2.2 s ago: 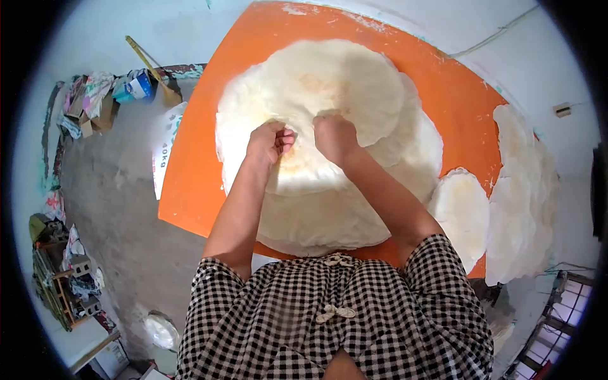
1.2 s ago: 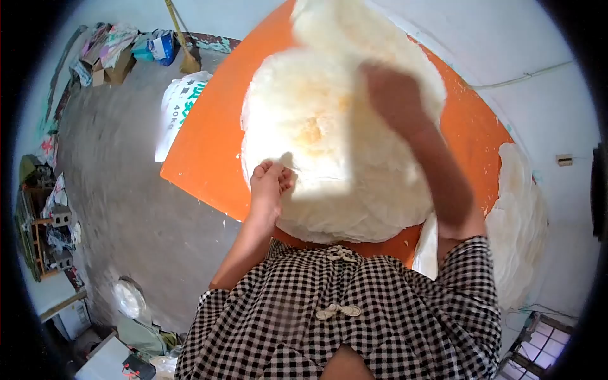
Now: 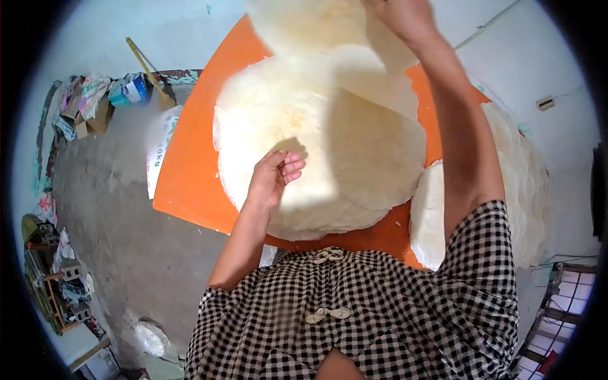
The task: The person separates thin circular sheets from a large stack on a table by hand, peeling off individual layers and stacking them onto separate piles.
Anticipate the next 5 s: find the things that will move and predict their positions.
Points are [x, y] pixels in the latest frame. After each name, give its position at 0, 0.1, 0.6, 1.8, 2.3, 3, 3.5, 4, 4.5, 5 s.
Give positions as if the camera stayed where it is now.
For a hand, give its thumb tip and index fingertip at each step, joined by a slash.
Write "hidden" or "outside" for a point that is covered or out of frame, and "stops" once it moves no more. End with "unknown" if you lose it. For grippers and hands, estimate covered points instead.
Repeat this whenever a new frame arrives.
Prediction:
bunch of thin round pale sheets: [333, 24] [349, 16] [339, 92] [342, 123] [339, 119] [334, 160] [352, 159] [413, 171] [403, 185] [404, 188]
left hand: [281, 151]/[289, 153] [291, 146]/[299, 148] [290, 138]/[299, 146] [299, 173]/[304, 170] [301, 167]/[306, 169] [270, 168]/[281, 165] [276, 153]/[281, 148] [364, 159]/[361, 154] [344, 166]/[345, 162] [343, 158]/[343, 158]
right hand: [365, 3]/[368, 4] [366, 17]/[373, 8] [370, 47]/[372, 46] [326, 182]/[323, 164] [323, 169]/[327, 154] [388, 186]/[385, 181] [390, 154]/[391, 148] [459, 199]/[458, 198] [441, 212]/[445, 209] [366, 228]/[374, 215]

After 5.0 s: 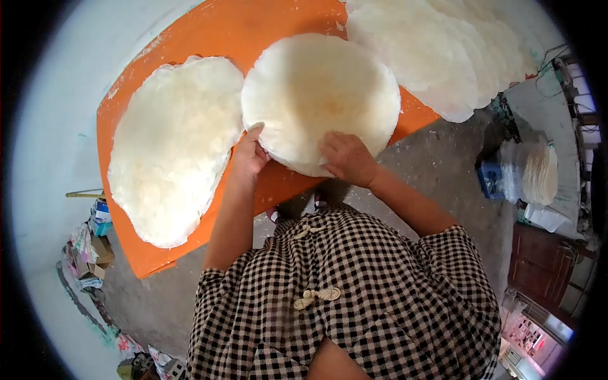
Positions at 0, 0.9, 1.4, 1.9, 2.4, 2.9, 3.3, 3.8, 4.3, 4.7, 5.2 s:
bunch of thin round pale sheets: [321, 103] [327, 102] [315, 100] [287, 110] stops
bunch of thin round pale sheets: hidden hidden hidden hidden [233, 88] [153, 103] [189, 157] [185, 163] [90, 116] [156, 137] [158, 137]
left hand: [261, 123]/[266, 122] [266, 114]/[268, 122] [268, 139]/[255, 131] [245, 216]/[249, 215] [196, 227]/[189, 226] [195, 224]/[200, 228] [200, 222]/[195, 214] [189, 216]/[190, 210] [187, 233]/[188, 234] [173, 196]/[175, 195] [167, 188]/[171, 189]
right hand: [330, 162]/[326, 146] [361, 130]/[393, 117] [322, 155]/[329, 126] [246, 171]/[231, 137] [250, 123]/[246, 116] [174, 154]/[175, 153] [205, 200]/[205, 198] [206, 210]/[197, 202] [85, 104]/[86, 99] [175, 164]/[172, 166] [181, 178]/[171, 172]

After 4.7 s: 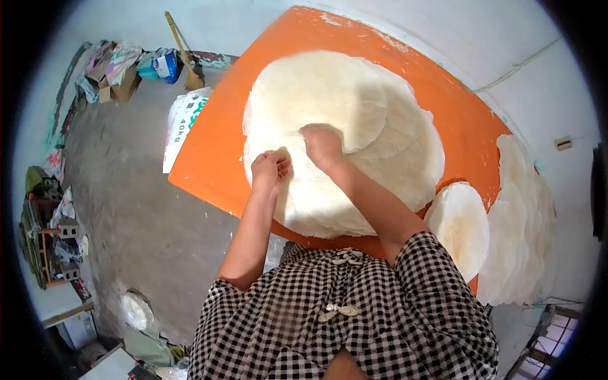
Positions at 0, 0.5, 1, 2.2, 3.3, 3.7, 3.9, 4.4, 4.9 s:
bunch of thin round pale sheets: [321, 103] [322, 104] [348, 28] [363, 57] [365, 162] [432, 92] [409, 115] [399, 77] [317, 124]
left hand: [277, 153]/[279, 153] [276, 140]/[278, 144] [314, 140]/[319, 145] [310, 121]/[315, 127] [326, 190]/[334, 198] [311, 192]/[320, 195] [319, 180]/[330, 184] [269, 187]/[267, 185] [275, 177]/[277, 178]
right hand: [309, 137]/[304, 135] [304, 153]/[301, 138] [382, 15]/[377, 11] [400, 82]/[403, 85] [350, 217]/[353, 199] [463, 104]/[461, 100] [405, 144]/[401, 142] [432, 83]/[432, 76] [319, 164]/[312, 164]

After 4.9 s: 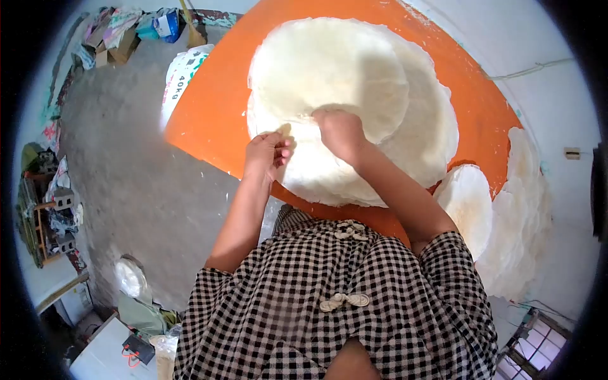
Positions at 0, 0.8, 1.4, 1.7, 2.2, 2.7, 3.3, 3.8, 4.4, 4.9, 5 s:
bunch of thin round pale sheets: [331, 81] [334, 83] [334, 93] [336, 70] [413, 88] [392, 114] [442, 58] [375, 54] [376, 59] outside outside
left hand: [280, 133]/[282, 135] [278, 145]/[284, 147] [283, 133]/[283, 135] [284, 136]/[293, 138] [349, 157]/[354, 158] [345, 155]/[348, 156] [324, 133]/[331, 138] [318, 98]/[324, 102] [326, 81]/[331, 92] [333, 94]/[347, 104] [324, 89]/[344, 102]
right hand: [329, 123]/[321, 123] [338, 136]/[331, 133] [324, 150]/[327, 133] [344, 91]/[348, 79] [420, 144]/[414, 130] [385, 170]/[387, 155] [475, 49]/[473, 49] [354, 97]/[351, 95] [359, 103]/[361, 89] outside outside

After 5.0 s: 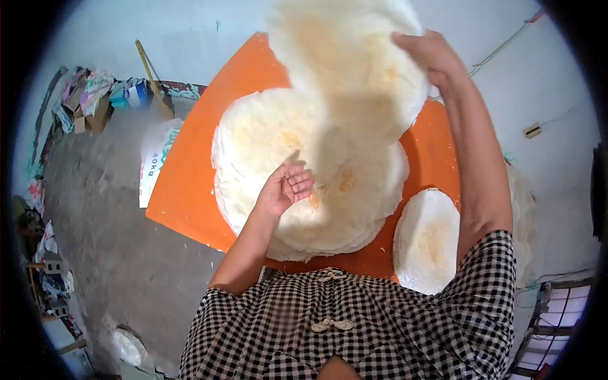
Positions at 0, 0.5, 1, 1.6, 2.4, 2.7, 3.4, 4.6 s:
bunch of thin round pale sheets: [347, 62] [335, 193] [353, 195] [462, 232] [419, 224] [435, 227] [434, 212] [434, 212]
left hand: [285, 160]/[303, 168] [261, 180]/[274, 177] [283, 179]/[288, 179] [377, 182]/[374, 176] [348, 203]/[345, 205] [344, 200]/[336, 184] [361, 210]/[365, 182] [273, 201]/[274, 201]
right hand: [393, 32]/[387, 34] [376, 191]/[375, 187] [377, 201]/[378, 197] [465, 209]/[468, 202] [432, 230]/[431, 227] [431, 227]/[444, 219] [395, 225]/[414, 215] [297, 161]/[295, 148]

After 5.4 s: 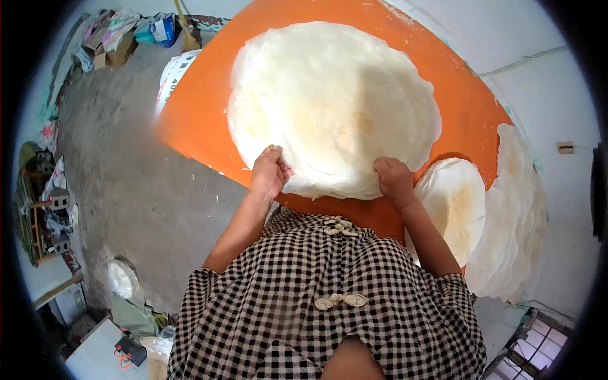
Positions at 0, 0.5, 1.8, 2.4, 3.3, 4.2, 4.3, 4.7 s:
bunch of thin round pale sheets: [342, 128] [349, 115] [343, 119] [344, 117] [351, 120] [351, 126] [348, 124] [345, 124]
left hand: [278, 146]/[280, 150] [302, 132]/[302, 137] [292, 124]/[310, 132] [289, 128]/[305, 132] [316, 144]/[322, 134] [296, 145]/[305, 145] [290, 144]/[300, 144] [283, 143]/[287, 142]
right hand: [382, 170]/[380, 165] [324, 173]/[329, 136] [319, 158]/[318, 146] [323, 155]/[326, 131] [321, 145]/[324, 134] [378, 148]/[376, 143] [376, 149]/[377, 142] [369, 155]/[368, 141]

